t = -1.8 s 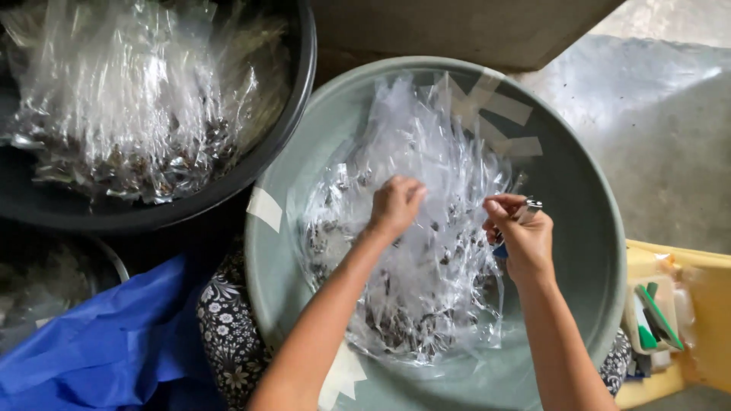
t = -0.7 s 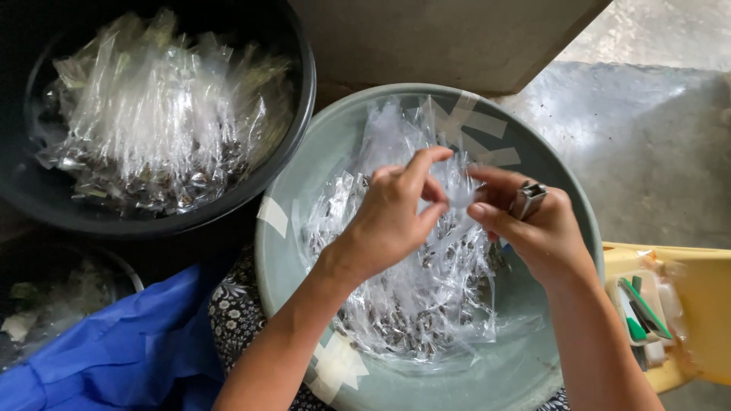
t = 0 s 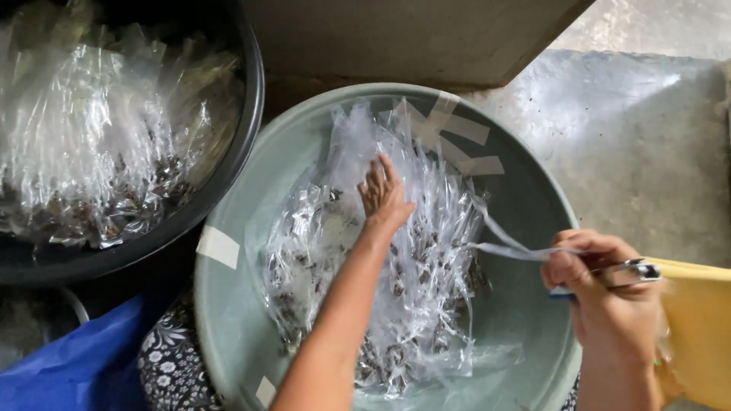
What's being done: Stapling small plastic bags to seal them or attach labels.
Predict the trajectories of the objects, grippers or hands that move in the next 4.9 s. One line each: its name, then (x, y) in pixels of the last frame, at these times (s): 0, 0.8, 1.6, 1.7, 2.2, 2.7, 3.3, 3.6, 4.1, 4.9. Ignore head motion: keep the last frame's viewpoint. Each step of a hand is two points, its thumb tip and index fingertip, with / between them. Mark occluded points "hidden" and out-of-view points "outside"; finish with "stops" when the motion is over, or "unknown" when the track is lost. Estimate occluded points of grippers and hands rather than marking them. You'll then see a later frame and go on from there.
small metal stapler with blue end: (614, 276) (495, 214) (492, 240) (490, 244) (479, 232) (435, 240) (513, 233) (441, 271) (529, 267) (515, 257)
bunch of small clear filled bags: (508, 242) (408, 251) (392, 271) (395, 274) (398, 272) (381, 280) (34, 118) (58, 130) (91, 131) (91, 131)
bunch of small clear filled bags: hidden hidden hidden hidden hidden hidden hidden (404, 262) (438, 250) (384, 220)
left hand: (403, 200)/(381, 155) (394, 244)/(405, 216) (387, 274)/(399, 271) (388, 278)/(400, 274) (400, 271)/(415, 295) (394, 273)/(391, 297) (76, 167)/(68, 182) (90, 141)/(48, 119) (366, 158)/(338, 143) (384, 207)/(393, 207)
right hand: (566, 265)/(580, 252) (449, 209)/(444, 187) (425, 241)/(434, 210) (419, 254)/(427, 201) (418, 233)/(429, 220) (450, 193)/(407, 220) (484, 226)/(488, 240) (432, 280)/(433, 271) (484, 262)/(490, 254) (460, 249)/(462, 234)

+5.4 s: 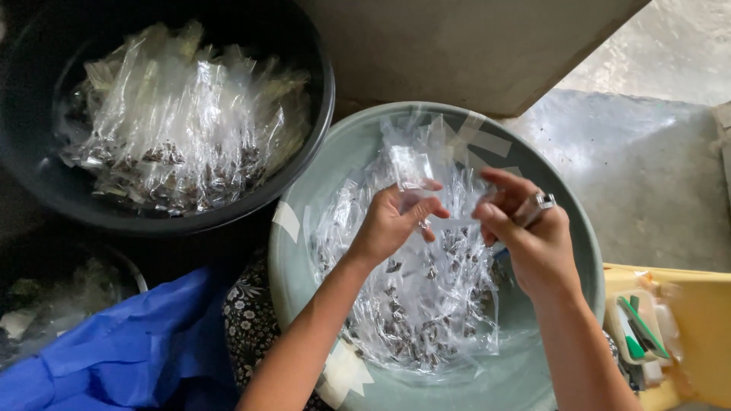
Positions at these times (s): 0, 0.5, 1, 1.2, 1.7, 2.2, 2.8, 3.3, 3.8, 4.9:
small metal stapler with blue end: (529, 213) (514, 199) (516, 197) (503, 194) (503, 195) (475, 210) (517, 189) (486, 214) (494, 222) (522, 196)
bunch of small clear filled bags: (428, 200) (446, 209) (444, 215) (440, 227) (437, 234) (431, 224) (437, 259) (174, 129) (172, 125) hidden
left hand: (437, 201)/(439, 187) (419, 186)/(440, 184) (416, 193)/(435, 199) (429, 210)/(445, 215) (435, 225)/(451, 221) (440, 217)/(443, 250) (422, 281)/(420, 300) (187, 131)/(153, 112) (420, 223)/(392, 224) (451, 213)/(452, 217)
right hand: (480, 211)/(484, 182) (476, 194)/(478, 179) (472, 201)/(474, 180) (463, 193)/(465, 183) (456, 205)/(462, 194) (466, 179)/(459, 174) (521, 151)/(506, 188) (465, 203)/(467, 212) (471, 205)/(479, 207) (486, 183)/(489, 173)

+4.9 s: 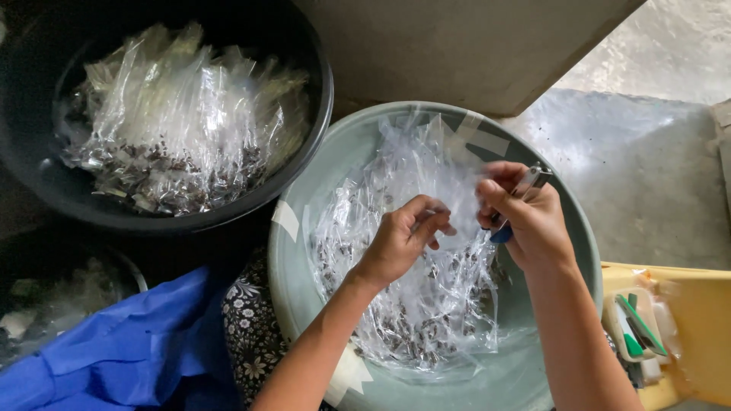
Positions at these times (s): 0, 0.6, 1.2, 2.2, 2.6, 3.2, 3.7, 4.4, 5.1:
small metal stapler with blue end: (520, 196) (481, 223) (618, 201) (511, 195) (520, 191) (508, 185) (498, 259) (542, 243) (541, 226)
bunch of small clear filled bags: (457, 217) (431, 239) (512, 197) (449, 222) (454, 220) (451, 255) (142, 119) hidden hidden
bunch of small clear filled bags: hidden hidden hidden hidden hidden hidden hidden (493, 233) (425, 172)
left hand: (448, 214)/(450, 218) (403, 193)/(418, 187) (396, 239)/(399, 234) (447, 213)/(450, 195) (451, 217)/(456, 248) (447, 271)/(441, 289) (157, 134)/(130, 106) (432, 179)/(400, 150) (416, 141)/(428, 143)
right hand: (484, 183)/(486, 173) (443, 232)/(440, 205) (569, 191)/(577, 186) (465, 196)/(469, 192) (482, 169)/(484, 160) (500, 155)/(492, 192) (482, 247)/(480, 256) (522, 227)/(522, 222) (495, 222)/(500, 216)

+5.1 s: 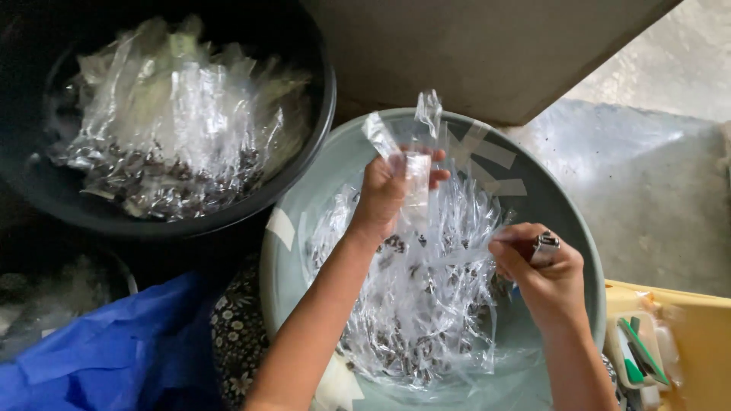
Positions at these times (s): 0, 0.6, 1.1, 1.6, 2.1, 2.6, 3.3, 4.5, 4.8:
small metal stapler with blue end: (539, 253) (490, 244) (490, 228) (593, 224) (501, 220) (473, 234) (520, 221) (488, 248) (521, 229)
bunch of small clear filled bags: (420, 188) (403, 198) (422, 203) (486, 216) (435, 227) (420, 243) (444, 249) (438, 266) (450, 249)
left hand: (412, 156)/(425, 158) (404, 195)/(409, 189) (424, 212)/(425, 216) (397, 217)/(399, 205) (424, 226)/(418, 217) (430, 231)/(423, 226) (410, 270)/(420, 219) (469, 301)/(457, 241) (446, 249)/(446, 279)
right hand: (491, 246)/(497, 240) (445, 238)/(449, 236) (449, 217)/(461, 194) (585, 193)/(591, 198) (470, 201)/(471, 198) (435, 235)/(442, 223) (473, 220)/(480, 214) (447, 252)/(456, 252) (478, 224)/(483, 216)

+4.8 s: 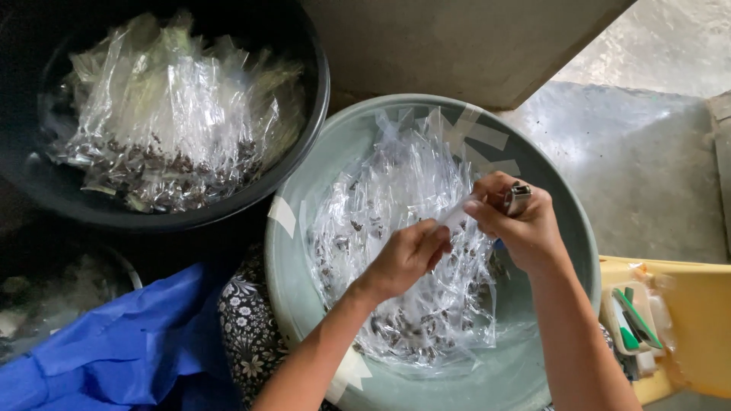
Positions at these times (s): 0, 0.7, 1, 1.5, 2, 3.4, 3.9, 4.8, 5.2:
small metal stapler with blue end: (514, 205) (471, 210) (474, 197) (513, 218) (464, 223) (520, 190) (520, 198) (598, 210) (578, 210)
bunch of small clear filled bags: (448, 228) (429, 234) (438, 246) (157, 96) (195, 104) hidden hidden hidden hidden
bunch of small clear filled bags: hidden hidden hidden hidden hidden (460, 206) (457, 222) (506, 207) (501, 200)
left hand: (444, 228)/(445, 257) (431, 235)/(427, 264) (438, 258)/(440, 283) (179, 113)/(148, 90) (293, 122)/(283, 96) (441, 223)/(452, 192) (425, 213)/(447, 199) (416, 216)/(410, 208) (419, 193)/(419, 194)
right hand: (473, 203)/(478, 195) (483, 170)/(451, 195) (477, 160)/(468, 198) (498, 199)/(494, 208) (449, 210)/(455, 215) (481, 178)/(482, 166) (480, 198)/(484, 191) (557, 208)/(564, 198) (536, 208)/(539, 200)

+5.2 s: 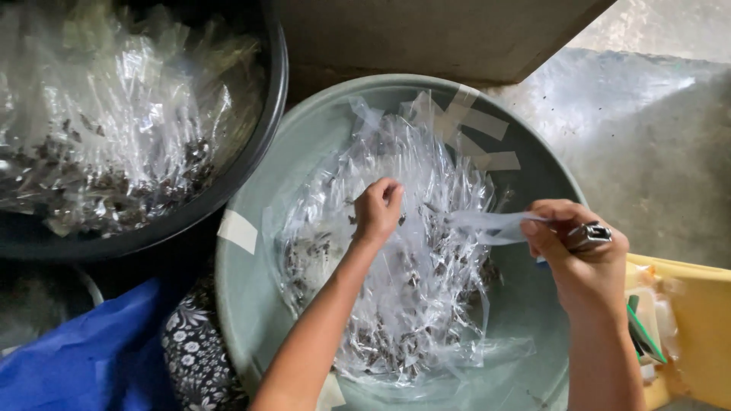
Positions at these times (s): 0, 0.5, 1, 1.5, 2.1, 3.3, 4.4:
small metal stapler with blue end: (580, 239) (502, 221) (493, 229) (454, 229) (608, 196) (559, 227) (572, 252)
bunch of small clear filled bags: (485, 226) (430, 243) (419, 254) (406, 237) (197, 104) (143, 116) (143, 116)
bunch of small clear filled bags: hidden hidden hidden hidden hidden (453, 185) (438, 244)
left hand: (400, 193)/(400, 193) (434, 232)/(440, 228) (438, 276)/(429, 309) (406, 243)/(403, 277) (193, 218)/(185, 202) (447, 169)/(451, 169) (411, 226)/(401, 191)
right hand: (529, 232)/(533, 222) (446, 232)/(450, 204) (428, 244)/(442, 229) (460, 194)/(423, 197) (605, 163)/(588, 180) (525, 213)/(527, 212) (510, 263)/(492, 195)

